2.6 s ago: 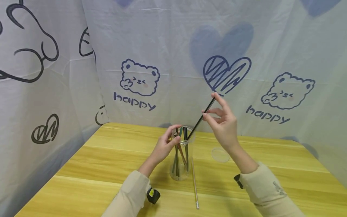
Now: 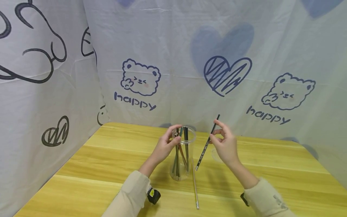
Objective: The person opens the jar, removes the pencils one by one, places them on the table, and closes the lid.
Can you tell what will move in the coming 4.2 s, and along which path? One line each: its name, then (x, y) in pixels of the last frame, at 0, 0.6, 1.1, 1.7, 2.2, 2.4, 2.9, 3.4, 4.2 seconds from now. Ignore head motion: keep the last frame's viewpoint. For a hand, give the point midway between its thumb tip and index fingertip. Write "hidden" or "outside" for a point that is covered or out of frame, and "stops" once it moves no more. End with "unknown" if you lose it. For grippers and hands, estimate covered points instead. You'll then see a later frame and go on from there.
black pencil with white lettering: (208, 142) (203, 156) (201, 167) (200, 178) (198, 180) (197, 181) stops
right hand: (209, 127) (203, 137) (199, 147) (197, 156) (196, 160) (195, 162) (194, 163) (194, 164) (199, 146)

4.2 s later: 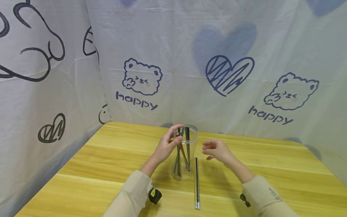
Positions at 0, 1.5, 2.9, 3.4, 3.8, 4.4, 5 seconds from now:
black striped pencil: hidden hidden (178, 155) (182, 150) (187, 140) (193, 130) (199, 122)
right hand: (200, 146) (184, 129) (180, 136) (187, 125) (193, 117) (201, 114) (204, 108)

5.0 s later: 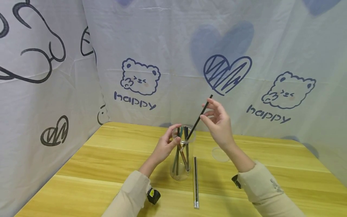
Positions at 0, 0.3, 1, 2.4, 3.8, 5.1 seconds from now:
black striped pencil: (197, 122) (201, 119) (211, 114) (213, 131) (204, 155) (200, 178)
right hand: (202, 108) (206, 106) (215, 104) (214, 118) (203, 139) (197, 159)

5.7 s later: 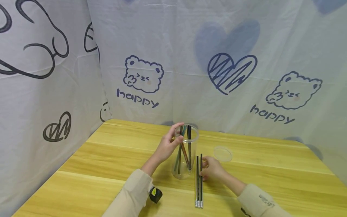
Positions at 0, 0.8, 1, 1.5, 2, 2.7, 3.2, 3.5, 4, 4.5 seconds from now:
right hand: (199, 164) (198, 166) (198, 166) (198, 162) (200, 154) (204, 140) (204, 134) (202, 131) (194, 130) (186, 135)

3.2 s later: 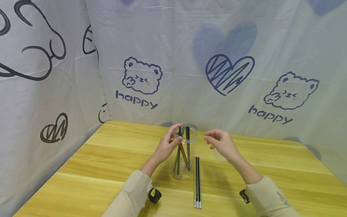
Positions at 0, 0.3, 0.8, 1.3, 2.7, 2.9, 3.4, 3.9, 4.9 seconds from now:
red pencil: (184, 154) (184, 154) (184, 154) (184, 154) (186, 154) (186, 154) (186, 153) (184, 150) (195, 130)
right hand: (202, 135) (200, 131) (193, 131) (184, 136) (180, 140) (181, 140) (182, 139) (185, 132) (196, 115)

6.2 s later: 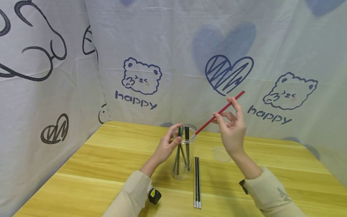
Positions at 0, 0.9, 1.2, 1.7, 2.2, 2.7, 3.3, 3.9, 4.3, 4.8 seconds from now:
red pencil: (219, 114) (224, 120) (221, 126) (214, 139) (212, 146) (210, 153) (206, 164) (204, 172) (203, 178) (202, 182)
right hand: (219, 106) (221, 112) (218, 119) (212, 129) (210, 134) (207, 140) (203, 149) (201, 156) (200, 162) (198, 167)

